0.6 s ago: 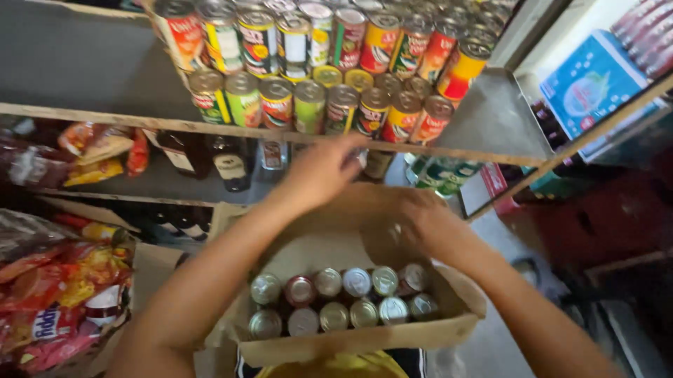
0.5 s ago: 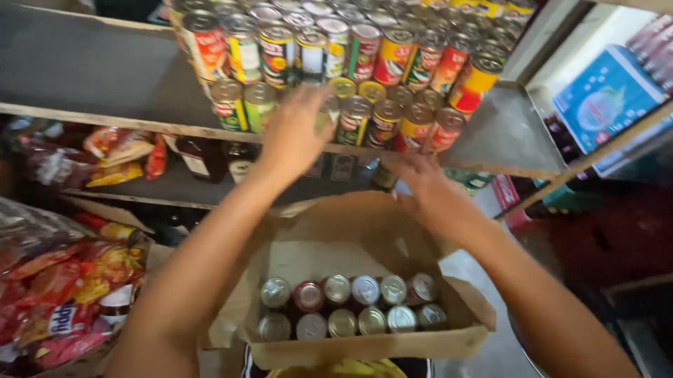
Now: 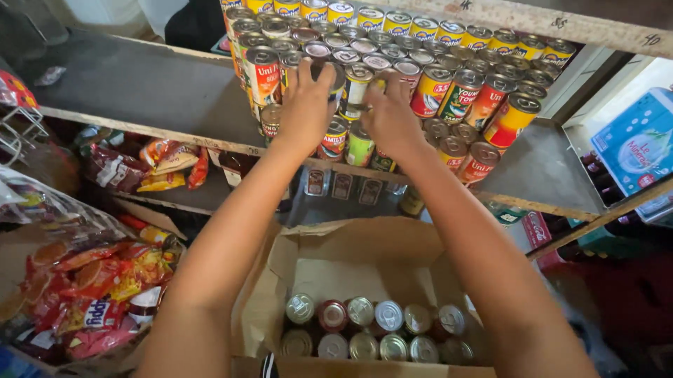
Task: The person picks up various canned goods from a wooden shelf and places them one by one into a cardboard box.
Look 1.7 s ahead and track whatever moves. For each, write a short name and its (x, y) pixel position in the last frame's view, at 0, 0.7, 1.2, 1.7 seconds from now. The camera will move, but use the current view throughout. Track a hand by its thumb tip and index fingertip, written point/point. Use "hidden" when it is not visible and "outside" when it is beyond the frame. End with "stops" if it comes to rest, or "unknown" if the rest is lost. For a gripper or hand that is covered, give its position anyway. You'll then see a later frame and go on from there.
black and yellow can with red logo: (324, 84) (329, 112) (326, 252) hidden
black and yellow can with white panel: (356, 90) (361, 110) (351, 253) (340, 286)
left hand: (331, 106)/(331, 68) (331, 132)/(328, 106) (333, 260)/(326, 230) (311, 286)/(309, 286)
right hand: (367, 118)/(367, 95) (358, 129)/(369, 109) (351, 266)/(341, 231) (353, 296)/(336, 264)

